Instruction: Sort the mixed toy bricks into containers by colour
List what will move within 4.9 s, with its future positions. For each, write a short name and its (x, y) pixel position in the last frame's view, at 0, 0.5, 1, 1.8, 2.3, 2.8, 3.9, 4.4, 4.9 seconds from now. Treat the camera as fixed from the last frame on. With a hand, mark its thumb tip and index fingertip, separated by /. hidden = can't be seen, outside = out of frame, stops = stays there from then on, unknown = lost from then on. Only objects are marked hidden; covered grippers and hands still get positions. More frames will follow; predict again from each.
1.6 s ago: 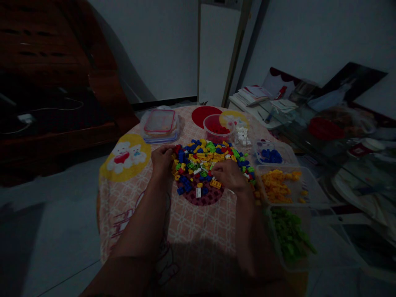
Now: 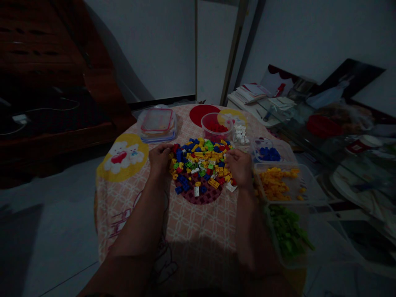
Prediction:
right hand: (226, 155)/(223, 155) (213, 167)/(207, 167) (207, 178)/(205, 176) (210, 180)/(207, 177) (206, 176)/(206, 176) (225, 161)/(221, 158) (224, 157)/(222, 158) (214, 173)/(211, 171) (212, 169)/(213, 168)

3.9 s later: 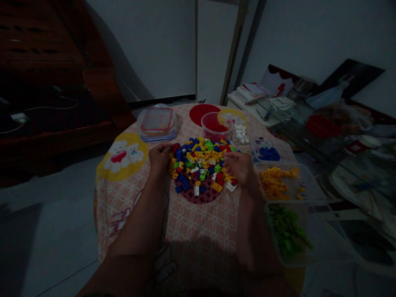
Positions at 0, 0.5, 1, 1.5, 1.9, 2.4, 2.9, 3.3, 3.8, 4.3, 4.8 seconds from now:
blue toy brick: (211, 170) (211, 170) (212, 167) (262, 153) (262, 151) hidden hidden hidden hidden hidden hidden
thin blue toy brick: hidden hidden hidden hidden hidden hidden hidden hidden hidden (205, 168) (244, 146)
right hand: (224, 157)/(222, 157) (214, 172)/(211, 171) (212, 169)/(213, 168) (268, 152)/(264, 153) (268, 154)/(271, 149) (208, 164)/(204, 166) (196, 177)/(197, 172) (201, 175)/(200, 175) (200, 176)/(201, 176) (204, 169)/(204, 172) (247, 150)/(250, 150)

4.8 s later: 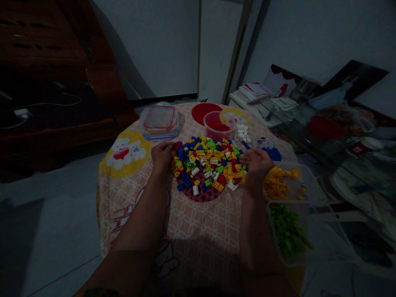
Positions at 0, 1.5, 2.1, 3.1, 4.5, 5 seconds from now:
right hand: (249, 150)/(252, 150) (186, 172)/(192, 171) (263, 152)/(269, 149) (191, 189)/(187, 186) (260, 152)/(270, 146) (209, 178)/(212, 185)

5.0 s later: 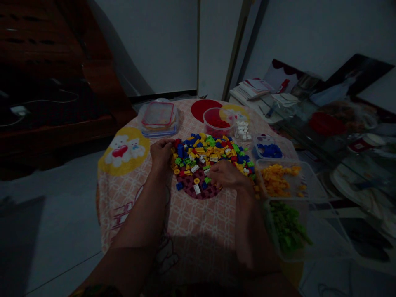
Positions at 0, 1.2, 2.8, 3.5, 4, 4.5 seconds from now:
blue rectangular toy brick: (179, 186) (179, 186) (186, 173) (262, 152) hidden hidden
right hand: (208, 175)/(212, 183) (240, 148)/(241, 150) (181, 177)/(182, 175) (266, 149)/(271, 145) (236, 162)/(234, 160) (219, 158)/(217, 155)

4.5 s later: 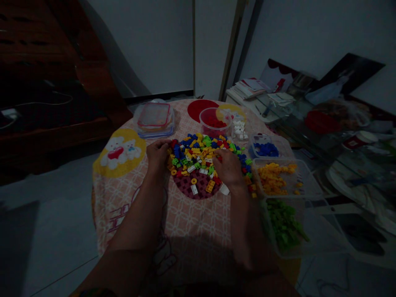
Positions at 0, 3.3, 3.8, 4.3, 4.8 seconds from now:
right hand: (216, 158)/(214, 155) (245, 143)/(240, 141) (233, 163)/(231, 164) (257, 147)/(256, 139) (230, 150)/(225, 149)

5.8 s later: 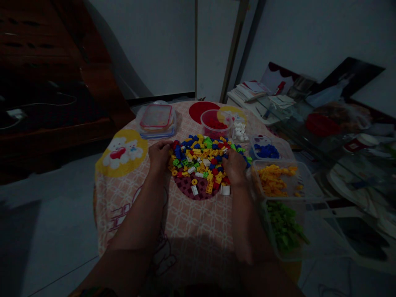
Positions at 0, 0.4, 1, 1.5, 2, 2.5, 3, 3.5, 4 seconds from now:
right hand: (224, 159)/(225, 155) (224, 159)/(225, 156) (247, 145)/(247, 143) (242, 145)/(241, 143) (218, 160)/(216, 157) (235, 151)/(234, 148) (247, 148)/(246, 143) (222, 159)/(218, 162) (222, 172)/(221, 173)

